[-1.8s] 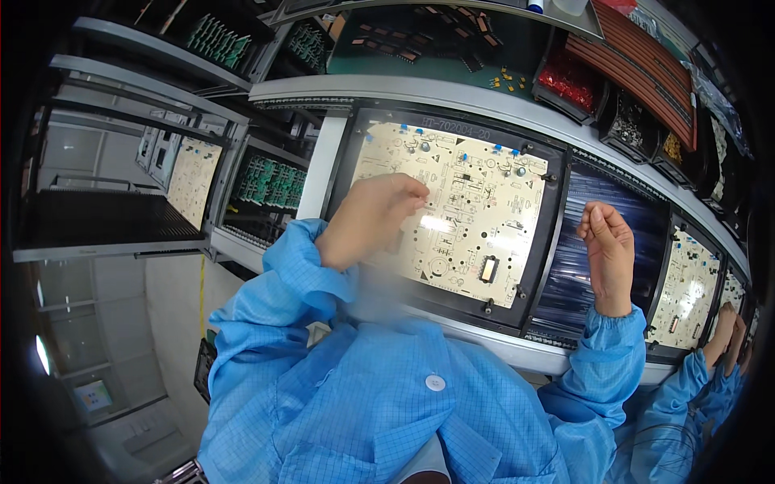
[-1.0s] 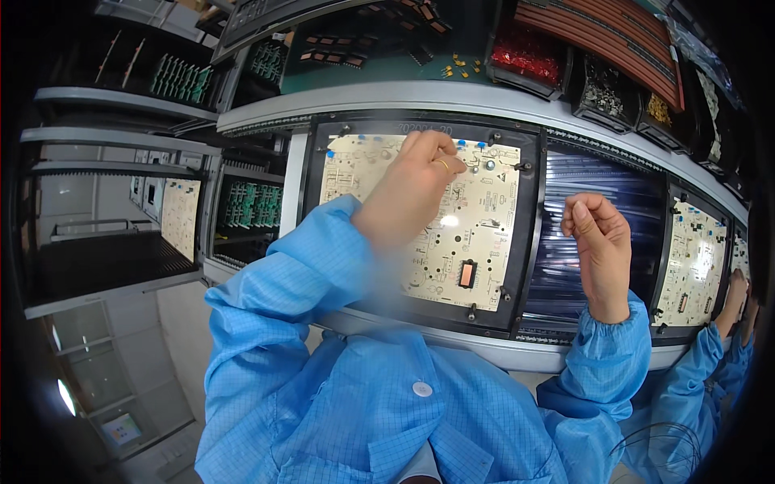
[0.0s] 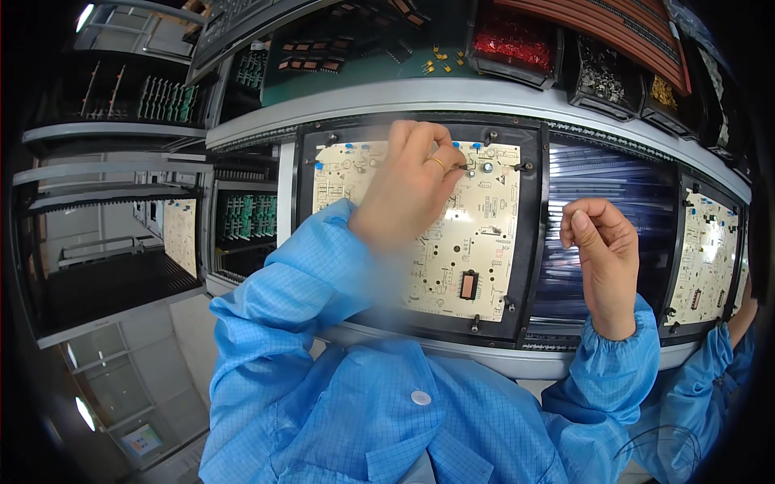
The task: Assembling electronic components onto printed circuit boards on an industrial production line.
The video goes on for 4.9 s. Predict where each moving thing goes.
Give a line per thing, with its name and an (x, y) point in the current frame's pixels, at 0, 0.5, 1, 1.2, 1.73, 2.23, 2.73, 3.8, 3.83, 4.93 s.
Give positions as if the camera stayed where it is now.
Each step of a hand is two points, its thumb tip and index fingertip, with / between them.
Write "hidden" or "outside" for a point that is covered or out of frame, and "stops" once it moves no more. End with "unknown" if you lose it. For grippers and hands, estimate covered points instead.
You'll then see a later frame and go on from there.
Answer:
left hand: (455, 175)/(459, 162) (455, 176)/(461, 162) (457, 177)/(460, 164) (458, 176)/(463, 163) (459, 177)/(464, 162) (456, 175)/(460, 162) (459, 176)/(461, 164) (430, 173)/(445, 155) (422, 174)/(438, 155) (344, 223)/(352, 209)

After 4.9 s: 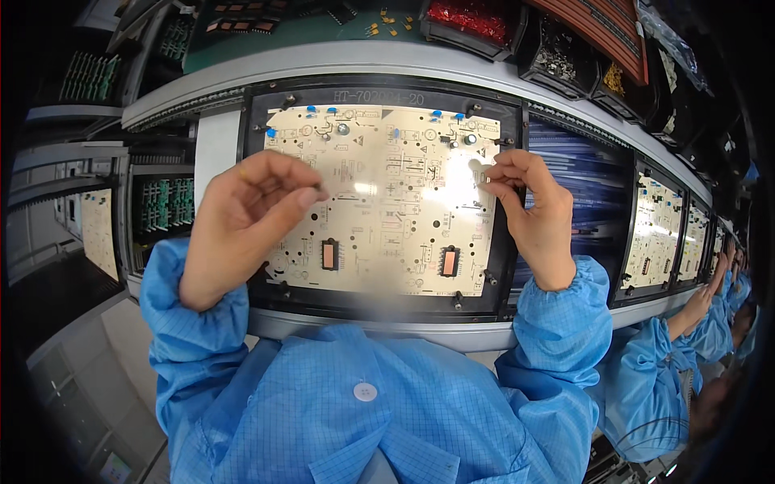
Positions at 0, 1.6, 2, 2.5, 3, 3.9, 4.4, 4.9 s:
small black component: (320, 188) (315, 146) (314, 131) (319, 131) (322, 130) hidden hidden hidden
left hand: (309, 199)/(315, 182) (316, 160)/(318, 146) (316, 144)/(321, 131) (317, 145)/(325, 131) (322, 141)/(330, 129) (320, 153)/(331, 134) stops
right hand: (496, 184)/(499, 163) (502, 207)/(503, 198) (509, 200)/(510, 193) (513, 195)/(512, 190) (513, 195)/(515, 190) (516, 192)/(515, 188) (516, 192)/(515, 188) (531, 187)/(529, 183)

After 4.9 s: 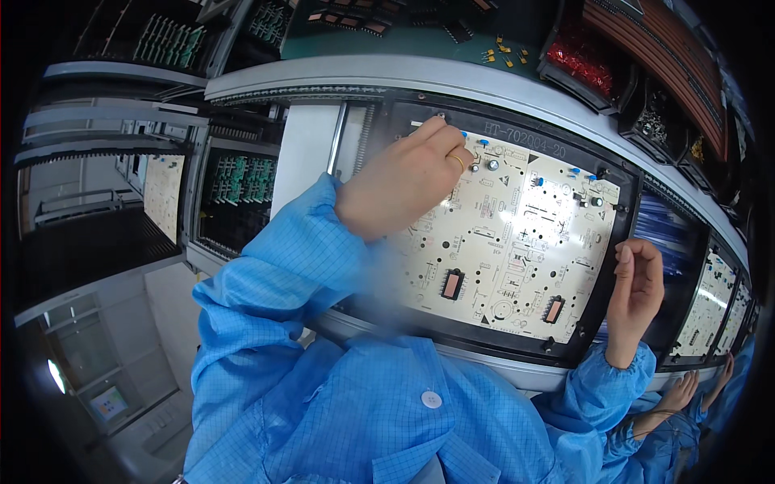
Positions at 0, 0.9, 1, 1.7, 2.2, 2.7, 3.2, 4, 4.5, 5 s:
cream circuit board in black carrier: (509, 240) (509, 240) (509, 240) (509, 240) (500, 232) (495, 232) (488, 238) stops
left hand: (444, 176)/(462, 161) (446, 188)/(465, 169) (443, 184)/(466, 163) (347, 177)/(357, 157) (384, 219)/(385, 182) (380, 220)/(377, 176) (298, 203)/(288, 177) (535, 291)/(551, 301) (536, 298)/(540, 299) (535, 301)/(537, 300)
right hand: (625, 251)/(625, 247) (619, 262)/(623, 241) (578, 257)/(580, 237) (525, 219)/(524, 206) (533, 239)/(514, 211) (602, 70)/(596, 63) (642, 84)/(636, 80) (546, 302)/(548, 278) (549, 293)/(540, 276) (544, 292)/(537, 289)

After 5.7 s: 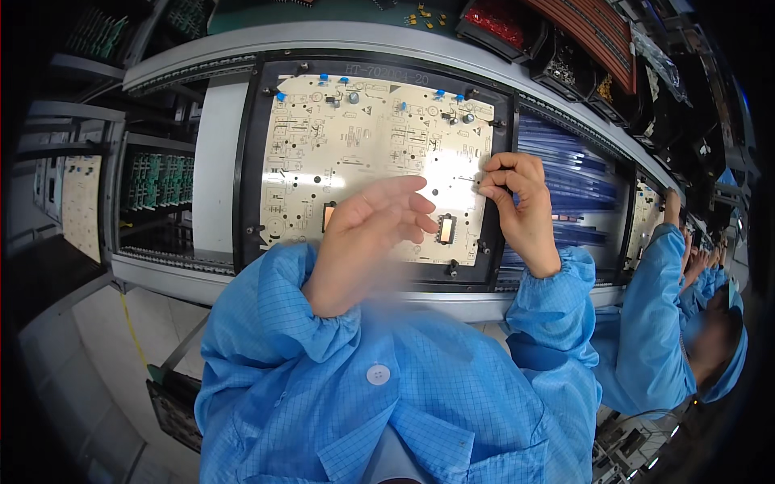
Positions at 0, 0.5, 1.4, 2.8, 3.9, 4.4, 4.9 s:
tiny wire-lead diode: hidden hidden (435, 219) (386, 171) hidden hidden hidden
left hand: (402, 206)/(420, 184) (393, 187)/(429, 185) (431, 224)/(444, 232) (308, 267)/(321, 256) (224, 248)/(228, 228) (375, 22)/(382, 14) (386, 20)/(393, 14)
right hand: (486, 190)/(486, 186) (490, 207)/(488, 195) (443, 219)/(435, 219) (399, 171)/(399, 167) (547, 91)/(549, 64) (432, 22)/(427, 20) (415, 21)/(412, 16)

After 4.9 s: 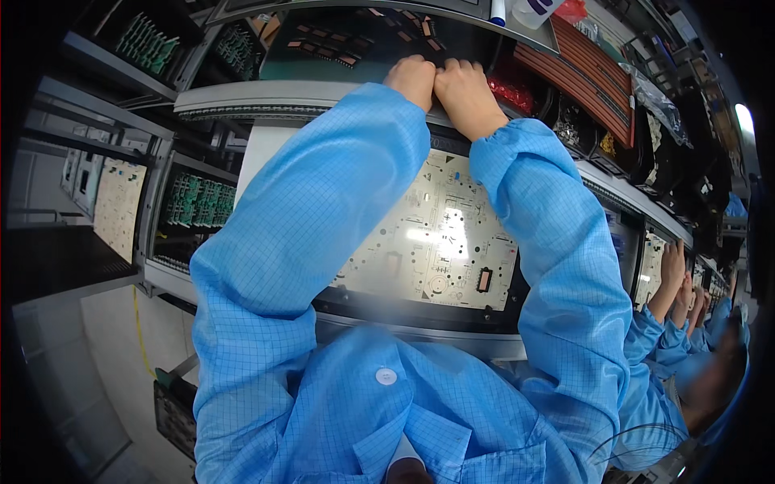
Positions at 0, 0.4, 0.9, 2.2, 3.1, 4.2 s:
cream circuit board in black carrier: (426, 230) (426, 230) (426, 230) (426, 230) (426, 230) (547, 251)
small yellow capacitor: hidden hidden (400, 147) (414, 182) (407, 170) hidden
left hand: (422, 84)/(429, 78) (421, 82)/(423, 77) (390, 146)/(380, 142) (388, 206)/(405, 199) (371, 192)/(373, 163) (438, 231)/(462, 219)
right hand: (448, 87)/(446, 81) (447, 89)/(445, 82) (453, 107)/(448, 100) (421, 187)/(419, 187) (416, 181)/(413, 171) (556, 260)/(556, 258)

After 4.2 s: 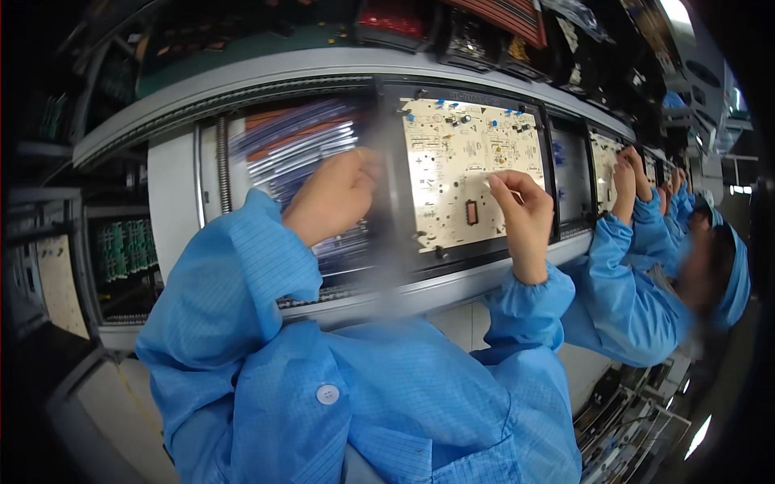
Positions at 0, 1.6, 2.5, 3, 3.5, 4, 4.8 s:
cream circuit board in black carrier: (480, 172) hidden (543, 170) stops
black carrier tray with cutouts: (181, 473) (181, 473) outside (221, 256) (275, 188) (289, 209) (289, 209)
cream circuit board: (59, 284) (59, 284) (59, 284) (59, 284) (59, 284) (59, 284) (127, 294)
left hand: (353, 185)/(376, 165) (212, 462)/(197, 472) outside (110, 354)/(143, 294) (188, 287)/(183, 258) unknown
right hand: (493, 179)/(493, 177) (246, 147)/(246, 134) (250, 410)/(200, 370) (401, 219)/(394, 173) (416, 206)/(413, 164) (174, 241)/(161, 210) (174, 259)/(172, 254)

